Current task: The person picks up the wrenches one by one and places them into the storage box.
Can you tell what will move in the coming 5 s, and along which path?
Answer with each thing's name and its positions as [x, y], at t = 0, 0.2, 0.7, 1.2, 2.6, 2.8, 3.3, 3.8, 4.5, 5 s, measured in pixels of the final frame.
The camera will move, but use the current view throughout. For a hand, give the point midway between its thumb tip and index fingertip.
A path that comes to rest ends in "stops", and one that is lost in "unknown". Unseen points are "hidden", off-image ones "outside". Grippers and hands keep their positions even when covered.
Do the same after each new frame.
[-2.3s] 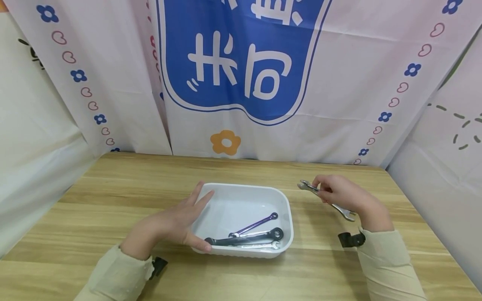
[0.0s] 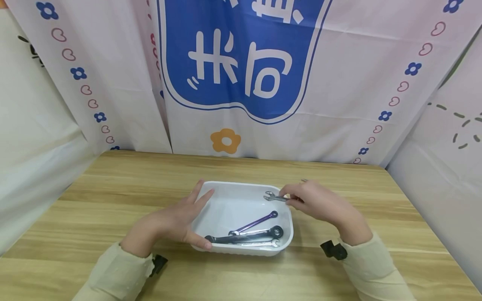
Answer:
small silver open-end wrench: [285, 199] [281, 201] [272, 208] [265, 212] [250, 227] [249, 232] [248, 237] [248, 239] stops
right hand: [276, 202] [272, 203] [263, 208] [257, 214] [241, 229] [240, 232] [237, 238] [239, 236] [244, 238] [247, 239]

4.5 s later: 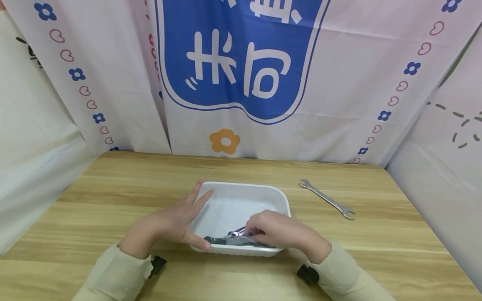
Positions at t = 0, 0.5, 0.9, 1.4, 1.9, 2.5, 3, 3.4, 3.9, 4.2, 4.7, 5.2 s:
right hand: [243, 239] [246, 240] [244, 239] [249, 229] [260, 213] [269, 203] [276, 197] [284, 192] [292, 185] [297, 182] [302, 184] [304, 189]

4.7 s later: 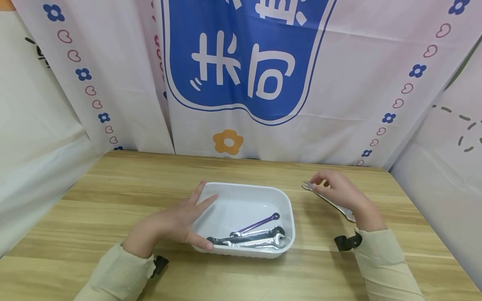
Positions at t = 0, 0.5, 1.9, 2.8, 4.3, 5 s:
right hand: [305, 186] [307, 190] [310, 201] stops

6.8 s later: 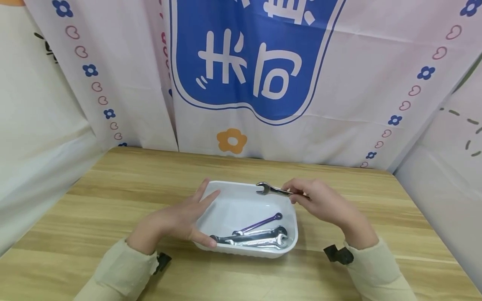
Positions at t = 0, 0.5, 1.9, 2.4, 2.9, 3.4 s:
large silver open-end wrench: [287, 193] [269, 200] [251, 211] [251, 214] stops
right hand: [279, 196] [261, 203] [241, 211] [241, 214] stops

